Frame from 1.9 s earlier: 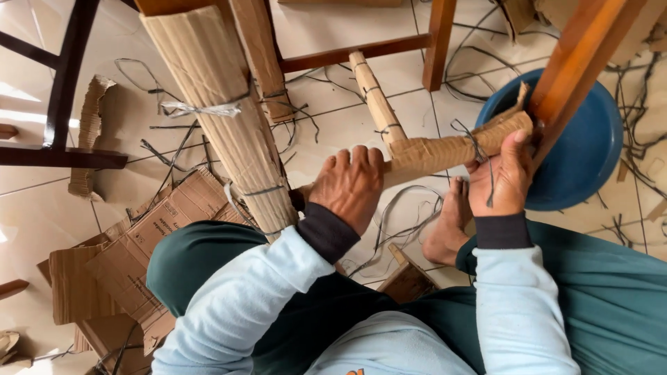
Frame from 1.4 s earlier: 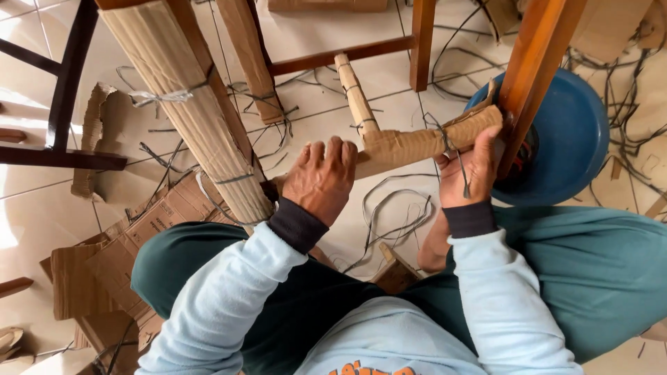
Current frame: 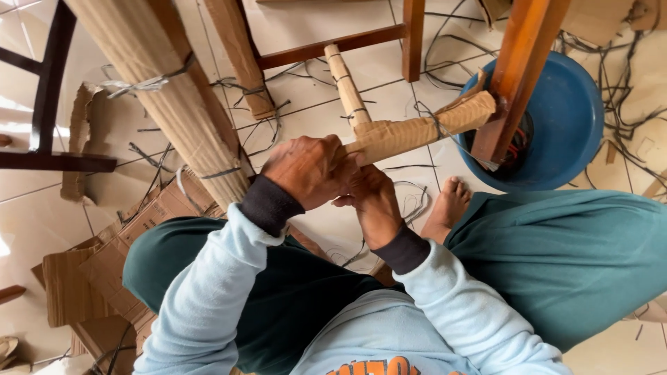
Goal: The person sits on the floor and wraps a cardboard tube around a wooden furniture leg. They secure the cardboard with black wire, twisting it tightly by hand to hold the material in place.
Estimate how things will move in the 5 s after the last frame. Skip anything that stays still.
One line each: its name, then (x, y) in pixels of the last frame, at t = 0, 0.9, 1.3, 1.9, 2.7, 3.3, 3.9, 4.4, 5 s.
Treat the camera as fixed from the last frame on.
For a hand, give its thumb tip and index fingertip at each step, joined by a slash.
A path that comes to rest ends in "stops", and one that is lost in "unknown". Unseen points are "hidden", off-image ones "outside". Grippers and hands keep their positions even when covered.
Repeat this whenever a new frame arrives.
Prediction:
black wire tie: hidden hidden hidden hidden outside (344, 135) (353, 161) stops
left hand: (351, 160)/(330, 167) (359, 153)/(331, 166) (362, 150)/(331, 162) (360, 161)/(329, 166) (358, 145)/(334, 140) (351, 156)/(331, 125) (352, 167)/(336, 166) stops
right hand: (345, 159)/(336, 173) (415, 185)/(412, 195) (519, 146)/(513, 151) (540, 126)/(537, 120) (526, 59)/(518, 74) (363, 134)/(366, 136) (359, 175)/(360, 177) (322, 180)/(322, 189) (322, 176)/(323, 196)

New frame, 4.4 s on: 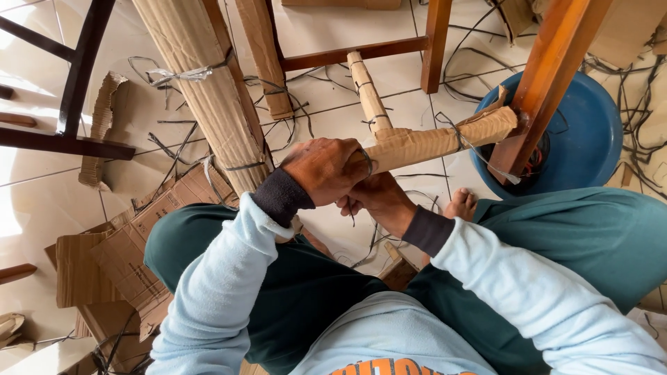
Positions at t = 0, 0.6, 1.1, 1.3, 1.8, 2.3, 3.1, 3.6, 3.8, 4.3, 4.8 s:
black wire tie: (370, 167) (372, 167) (375, 167) (375, 165) (377, 167) (378, 154) (376, 141) (362, 133) (366, 144) (370, 134) (361, 156)
left hand: (366, 170)/(359, 167) (366, 168)/(358, 170) (365, 166)/(357, 170) (366, 166)/(356, 170) (364, 169)/(372, 153) (373, 163)/(372, 162) (363, 149)/(368, 152) (357, 141)/(363, 146) (354, 133)/(357, 140) (373, 168)/(375, 163) (366, 142)/(365, 163)
right hand: (338, 183)/(337, 192) (338, 179)/(338, 198) (339, 170)/(337, 194) (343, 176)/(344, 194) (382, 187)/(379, 208) (389, 148)/(385, 168) (423, 127)/(419, 131) (363, 149)/(370, 153) (375, 138)/(382, 148) (370, 134)/(377, 141) (377, 141)/(383, 156)

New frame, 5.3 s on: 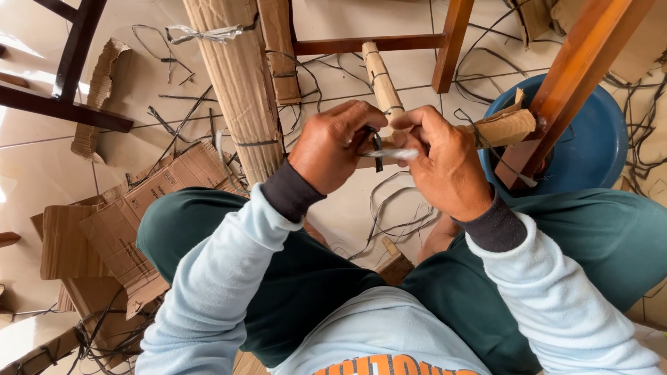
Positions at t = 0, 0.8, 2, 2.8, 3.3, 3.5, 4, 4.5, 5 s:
black wire tie: (378, 150) (375, 148) (375, 145) (384, 158) (388, 139) (388, 137) (382, 147) (382, 154) (391, 158)
left hand: (376, 135)/(384, 127) (363, 118)/(356, 120) (377, 87)/(386, 94) (380, 145)/(388, 145) (386, 144)/(387, 143) (385, 141)/(387, 141) (366, 141)/(388, 128) (364, 151)/(386, 129) (394, 161)/(404, 145)
right hand: (399, 132)/(397, 131) (391, 179)/(394, 193) (396, 178)/(382, 193) (402, 169)/(395, 183) (394, 145)/(403, 132) (389, 146)/(398, 143) (392, 156)/(391, 153) (395, 149)/(401, 156) (401, 146)/(409, 152)

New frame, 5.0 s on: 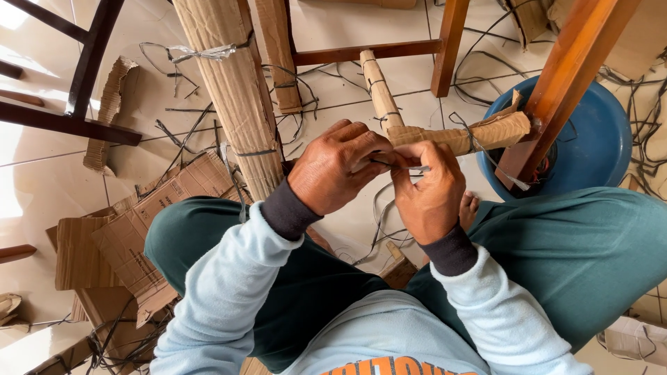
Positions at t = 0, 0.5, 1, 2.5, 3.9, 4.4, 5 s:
black wire tie: (384, 162) (382, 146) (373, 147) (371, 150) (374, 156) stops
left hand: (387, 166)/(395, 150) (376, 147)/(383, 140) (355, 139)/(374, 125) (359, 142)/(369, 137) (354, 140)/(352, 147) (355, 134)/(352, 118) (363, 133)/(371, 135)
right hand: (393, 151)/(401, 157) (381, 160)/(383, 161) (380, 157)/(375, 150) (401, 138)/(391, 150) (417, 163)/(407, 184) (426, 157)/(416, 175) (428, 171)/(429, 162)

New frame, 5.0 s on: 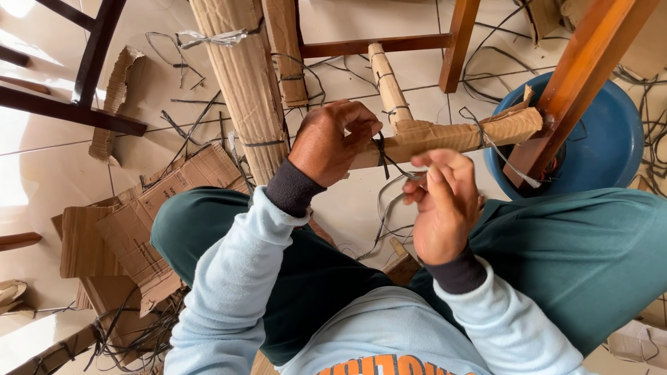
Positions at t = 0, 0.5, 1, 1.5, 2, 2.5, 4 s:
left hand: (370, 127)/(378, 129) (370, 126)/(377, 130) (378, 131)/(379, 135) (384, 134)/(391, 132) (381, 133)/(380, 138) (381, 130)/(372, 140) (359, 131)/(364, 121)
right hand: (435, 167)/(436, 158) (388, 168)/(376, 175) (390, 191)/(381, 201) (405, 172)/(390, 176) (394, 173)/(381, 183) (392, 174)/(379, 183) (410, 209)/(401, 175)

